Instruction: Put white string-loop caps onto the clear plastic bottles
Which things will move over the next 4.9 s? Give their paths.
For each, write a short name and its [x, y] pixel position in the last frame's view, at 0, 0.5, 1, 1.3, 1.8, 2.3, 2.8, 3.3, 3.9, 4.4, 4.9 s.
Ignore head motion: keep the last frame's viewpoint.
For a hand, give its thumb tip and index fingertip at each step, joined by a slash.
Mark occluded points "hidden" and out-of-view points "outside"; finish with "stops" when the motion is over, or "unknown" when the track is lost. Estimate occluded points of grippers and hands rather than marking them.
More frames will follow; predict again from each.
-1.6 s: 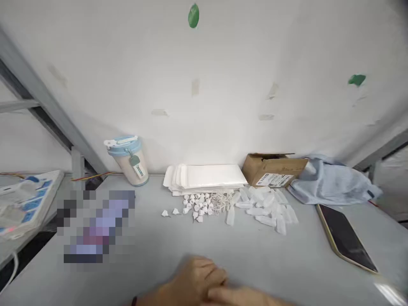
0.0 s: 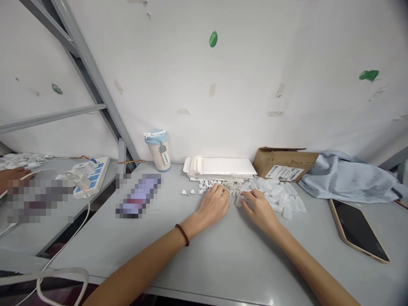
clear plastic bottle: [239, 201] [238, 202] [243, 196] [241, 195] [235, 199] [227, 203] [227, 205] [230, 206] [229, 208] stops
left hand: [227, 199]/[230, 200] [226, 184]/[230, 180] [232, 177]/[233, 179] [230, 177]/[233, 180] [216, 189]/[214, 186] [227, 203]/[225, 201] [226, 203]/[226, 203] [229, 205]/[230, 203] [229, 207]/[230, 209] [227, 208]/[229, 210] [226, 209]/[225, 214]
right hand: [243, 199]/[240, 196] [239, 198]/[236, 201] [242, 196]/[239, 197] [241, 197]/[236, 194] [236, 205]/[236, 200] [231, 212]/[226, 200] [230, 214]/[224, 200] [229, 214]/[225, 200] [229, 217]/[223, 200] [227, 216]/[223, 200] [227, 214]/[222, 200]

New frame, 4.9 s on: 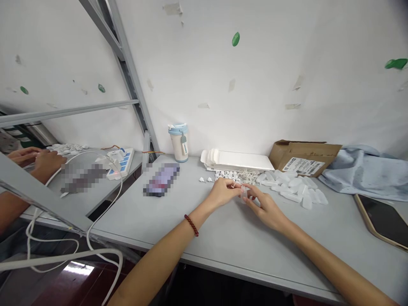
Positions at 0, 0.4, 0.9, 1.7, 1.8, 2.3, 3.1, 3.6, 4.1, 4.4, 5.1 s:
clear plastic bottle: [244, 193] [244, 192] [248, 191] [244, 194] [240, 194] [214, 197] [214, 201] stops
left hand: [244, 191]/[243, 195] [243, 189]/[243, 192] [245, 198]/[254, 190] [246, 200]/[251, 189] [240, 200]/[244, 189] [208, 203]/[216, 194] [209, 186]/[207, 180] [215, 183]/[216, 175] [215, 179]/[219, 170] [224, 185]/[222, 181] [222, 172]/[223, 170]
right hand: [245, 196]/[239, 185] [245, 195]/[239, 184] [250, 189]/[241, 184] [247, 192]/[238, 188] [246, 191]/[238, 187] [259, 183]/[255, 180] [241, 196]/[233, 192] [228, 186]/[228, 179] [226, 181]/[228, 175] [227, 180]/[228, 174] [234, 188]/[233, 184]

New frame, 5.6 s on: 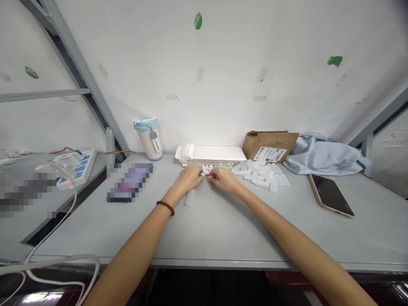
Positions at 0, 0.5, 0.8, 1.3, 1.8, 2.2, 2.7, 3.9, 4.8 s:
clear plastic bottle: hidden hidden hidden hidden hidden [239, 171] [219, 176] [222, 175] [200, 193]
left hand: [202, 175]/[203, 174] [195, 164]/[197, 161] [195, 164]/[197, 165] [217, 181]/[224, 180] [213, 172]/[218, 170] [210, 167]/[211, 167] [215, 171]/[216, 170] [220, 178]/[219, 169] [200, 203]/[204, 186]
right hand: [210, 178]/[209, 177] [214, 168]/[209, 163] [230, 162]/[227, 160] [250, 172]/[243, 167] [248, 177]/[238, 173] [241, 174]/[235, 167] [224, 182]/[218, 173] [225, 176]/[220, 169] [213, 193]/[208, 191]

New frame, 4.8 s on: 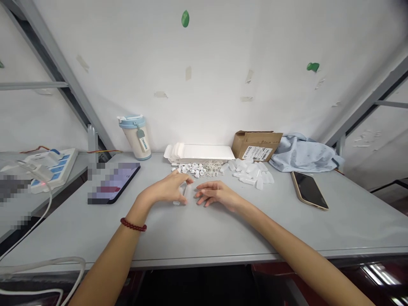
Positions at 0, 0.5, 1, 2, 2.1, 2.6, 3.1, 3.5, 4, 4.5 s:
clear plastic bottle: [179, 196] [179, 196] [177, 196] [182, 191] [182, 192] [183, 190] [183, 190] [189, 192] [189, 192] hidden
left hand: [188, 202]/[192, 185] [185, 207]/[189, 188] [177, 208]/[179, 189] [188, 202]/[183, 188] [188, 202]/[183, 188] [188, 202]/[182, 187] [190, 203]/[182, 187] [187, 204]/[182, 185] [213, 173]/[216, 173] [217, 176]/[224, 176]
right hand: [201, 191]/[197, 190] [200, 192]/[197, 191] [190, 207]/[189, 192] [190, 202]/[189, 188] [189, 202]/[189, 188] [189, 201]/[192, 189] [188, 201]/[194, 194] [197, 199]/[199, 194] [232, 169]/[223, 166] [232, 170]/[222, 168]

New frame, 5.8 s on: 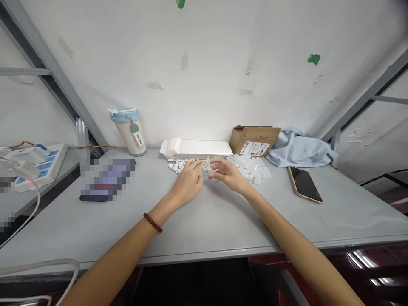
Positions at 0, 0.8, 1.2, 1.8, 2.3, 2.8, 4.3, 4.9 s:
clear plastic bottle: [210, 172] [210, 170] [211, 173] [209, 172] [207, 172] [199, 183] [192, 183] hidden
left hand: [199, 175]/[209, 164] [205, 176]/[214, 170] [206, 179]/[215, 174] [210, 179]/[213, 168] [210, 180]/[210, 168] [202, 192]/[201, 178] [199, 192]/[199, 180] [201, 176]/[208, 173]
right hand: [211, 173]/[210, 164] [210, 171]/[208, 164] [210, 171]/[211, 165] [210, 169]/[212, 168] [208, 171]/[210, 166] [201, 183]/[201, 180] [200, 190]/[196, 180] [231, 169]/[222, 164]

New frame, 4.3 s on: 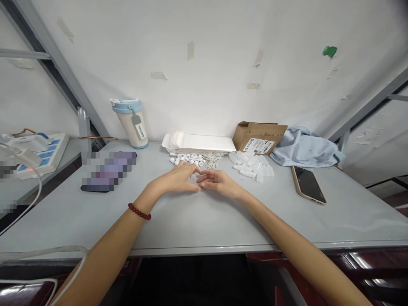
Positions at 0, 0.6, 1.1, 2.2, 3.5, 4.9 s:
clear plastic bottle: hidden hidden [238, 167] [212, 165] [212, 166] [207, 172]
left hand: [200, 188]/[201, 175] [203, 172]/[210, 169] [218, 173]/[216, 170] [202, 168]/[207, 156] [206, 178]/[215, 160] [209, 166]/[209, 170]
right hand: [201, 185]/[198, 175] [234, 166]/[225, 160] [247, 168]/[240, 164] [214, 169]/[212, 162] [214, 168]/[210, 160] [205, 178]/[205, 166]

